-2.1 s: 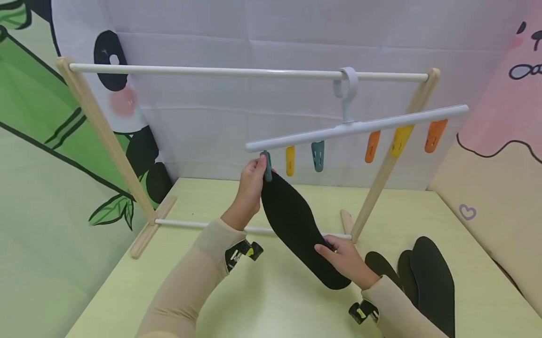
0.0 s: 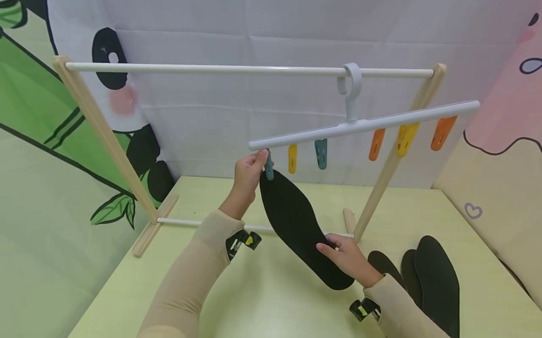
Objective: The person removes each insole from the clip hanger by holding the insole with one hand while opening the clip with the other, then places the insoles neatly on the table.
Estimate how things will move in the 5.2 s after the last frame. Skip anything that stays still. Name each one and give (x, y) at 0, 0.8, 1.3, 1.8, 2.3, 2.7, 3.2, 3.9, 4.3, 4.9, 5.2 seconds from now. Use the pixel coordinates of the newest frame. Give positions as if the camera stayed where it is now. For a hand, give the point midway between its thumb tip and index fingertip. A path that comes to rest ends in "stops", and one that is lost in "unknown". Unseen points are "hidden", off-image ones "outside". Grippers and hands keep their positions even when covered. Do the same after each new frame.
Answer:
black insole: (299, 227) (302, 228) (303, 231) (302, 233) (303, 233) (303, 235) (305, 233) (307, 235) stops
right hand: (308, 245) (310, 243) (311, 245) (309, 247) (311, 248) (311, 250) (314, 249) (316, 250) stops

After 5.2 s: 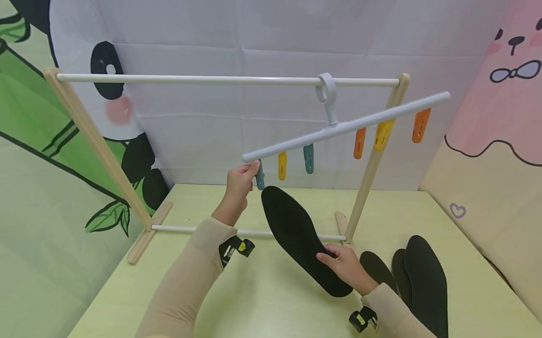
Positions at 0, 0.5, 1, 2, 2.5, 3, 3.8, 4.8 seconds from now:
black insole: (299, 240) (304, 239) (319, 238) (330, 238) (338, 238) (345, 240) (357, 242) (371, 251)
right hand: (308, 254) (312, 254) (325, 252) (335, 252) (342, 254) (350, 254) (361, 257) (373, 265)

